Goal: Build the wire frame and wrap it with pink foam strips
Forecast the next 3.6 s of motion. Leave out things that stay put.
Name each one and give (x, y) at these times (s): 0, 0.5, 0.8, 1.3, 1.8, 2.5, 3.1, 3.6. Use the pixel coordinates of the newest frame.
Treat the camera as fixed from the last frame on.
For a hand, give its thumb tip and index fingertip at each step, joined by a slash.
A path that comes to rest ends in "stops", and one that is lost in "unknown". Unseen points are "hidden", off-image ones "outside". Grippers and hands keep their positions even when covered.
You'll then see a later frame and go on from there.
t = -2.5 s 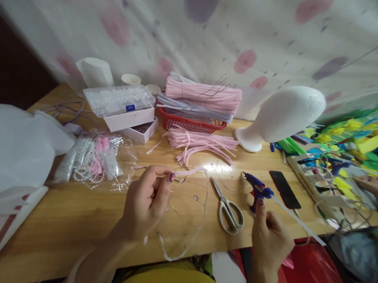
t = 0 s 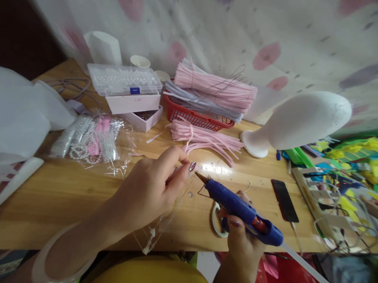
blue hot glue gun: (241, 211) (240, 215) (247, 206) (253, 198) (250, 201) stops
wire frame with pink pom-pom: (165, 216) (166, 218) (166, 217) (175, 210) (184, 204) (190, 220) (193, 224) (200, 229)
long pink fuzzy strip: (189, 168) (190, 169) (190, 169) (173, 172) (182, 175) (188, 172) (187, 177) (168, 192)
left hand: (185, 167)/(185, 170) (185, 167)/(186, 169) (185, 165)/(184, 170) (183, 168)/(182, 170) (186, 173)/(183, 180) (181, 166)/(176, 177) (180, 176)/(178, 185) (190, 166)/(180, 172)
right hand: (230, 213)/(223, 221) (230, 225)/(219, 224) unknown

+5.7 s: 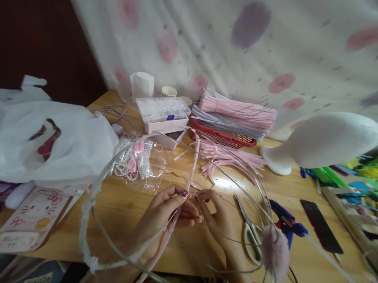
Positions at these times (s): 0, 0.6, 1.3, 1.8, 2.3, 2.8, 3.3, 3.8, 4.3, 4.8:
wire frame with pink pom-pom: (186, 200) (213, 208) (229, 202) (234, 202) (229, 193) (227, 194) (225, 193) (216, 192) (216, 202) (223, 201)
long pink fuzzy strip: (180, 208) (199, 212) (198, 216) (197, 217) (195, 217) (195, 219) (194, 220) (194, 218) (198, 218) (217, 216)
left hand: (192, 192)/(188, 198) (213, 204)/(205, 209) (212, 204)/(205, 208) (213, 207)/(206, 208) (210, 203)/(205, 208) (210, 203)/(204, 208) (209, 206)/(204, 210) (209, 203)/(203, 207) (214, 205)/(206, 208) (236, 205)/(224, 206)
right hand: (204, 197)/(202, 196) (224, 190)/(221, 192) (222, 193)/(212, 195) (225, 192)/(217, 194) (222, 197)/(213, 199) (221, 196)/(216, 199) (219, 197)/(217, 201) (214, 195)/(212, 197) (223, 201)/(221, 200) (232, 196)/(230, 206)

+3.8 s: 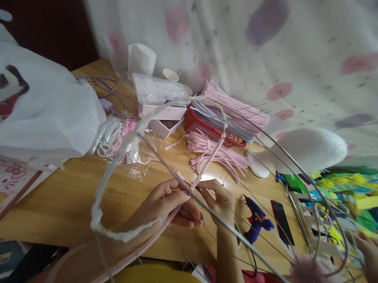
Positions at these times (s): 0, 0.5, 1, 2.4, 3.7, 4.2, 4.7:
wire frame with pink pom-pom: (204, 185) (202, 194) (210, 193) (193, 86) (297, 183) (305, 195) (268, 179)
long pink fuzzy strip: (179, 207) (185, 207) (205, 206) (202, 134) (262, 147) (249, 146) (249, 150)
left hand: (197, 193)/(190, 197) (202, 196)/(193, 198) (225, 198)/(212, 198) (236, 114)/(232, 107) (270, 152)/(262, 147) (264, 149)/(255, 143) (265, 154)/(254, 146)
right hand: (201, 187)/(198, 189) (208, 193)/(205, 193) (218, 190)/(213, 199) (270, 120)/(244, 139) (279, 134)/(267, 147) (266, 133)/(261, 146) (281, 128)/(276, 137)

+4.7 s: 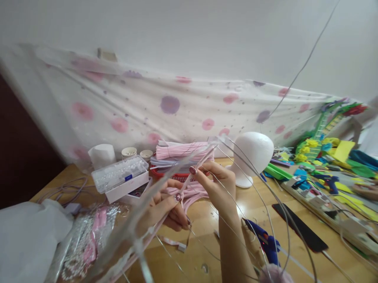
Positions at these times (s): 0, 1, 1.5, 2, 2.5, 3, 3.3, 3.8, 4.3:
wire frame with pink pom-pom: (201, 212) (192, 204) (210, 212) (180, 206) (164, 197) (165, 199) (158, 196) (153, 196) (146, 176)
long pink fuzzy strip: (179, 197) (175, 194) (179, 189) (168, 198) (157, 197) (168, 203) (169, 207) (166, 208) (167, 213)
right hand: (191, 169)/(194, 175) (187, 168)/(188, 177) (185, 170)/(190, 176) (204, 163)/(202, 166) (217, 160)/(217, 185) (194, 169)/(188, 163) (190, 171)/(189, 172) (188, 175)/(186, 180) (197, 186)/(188, 189)

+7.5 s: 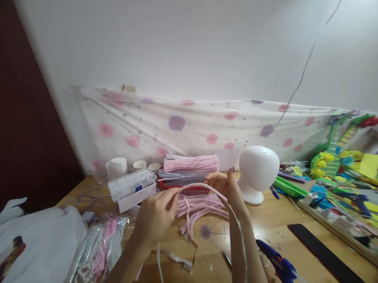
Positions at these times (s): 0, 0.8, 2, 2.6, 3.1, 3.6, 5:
wire frame with pink pom-pom: (202, 224) (182, 210) (178, 197) (182, 182) (185, 173) (179, 172) (179, 176)
long pink fuzzy strip: (192, 186) (183, 195) (183, 195) (185, 198) (175, 186) (182, 189) (186, 197)
left hand: (176, 195)/(182, 190) (176, 194)/(177, 201) (176, 199)/(173, 203) (180, 204)/(173, 196) unknown
right hand: (230, 167)/(206, 181) (188, 198)/(186, 201) (199, 191)/(191, 187) (203, 175)/(207, 189) (209, 169)/(219, 182) (204, 170)/(214, 183) (194, 193)/(194, 200)

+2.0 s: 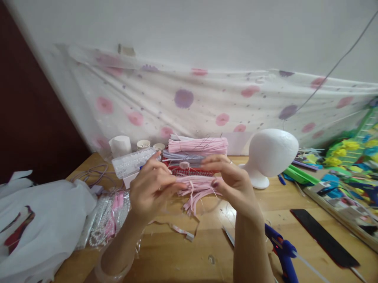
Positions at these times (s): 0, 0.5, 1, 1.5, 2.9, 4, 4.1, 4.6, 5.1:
wire frame with pink pom-pom: (186, 181) (190, 165) (193, 155) (187, 154) (188, 158) (186, 198) (187, 201) (197, 219) (206, 239)
long pink fuzzy strip: (192, 179) (193, 181) (181, 168) (190, 172) (196, 182) (205, 222) (205, 227) (221, 247) (230, 271)
left hand: (183, 182)/(180, 187) (188, 188)/(180, 179) unknown
right hand: (211, 176)/(201, 170) (213, 158)/(217, 173) (221, 152)/(231, 167) (216, 152)/(226, 168) (205, 178)/(206, 185) (197, 191)/(206, 194) (197, 193)/(206, 197) (210, 206)/(216, 212) (215, 222)/(215, 229)

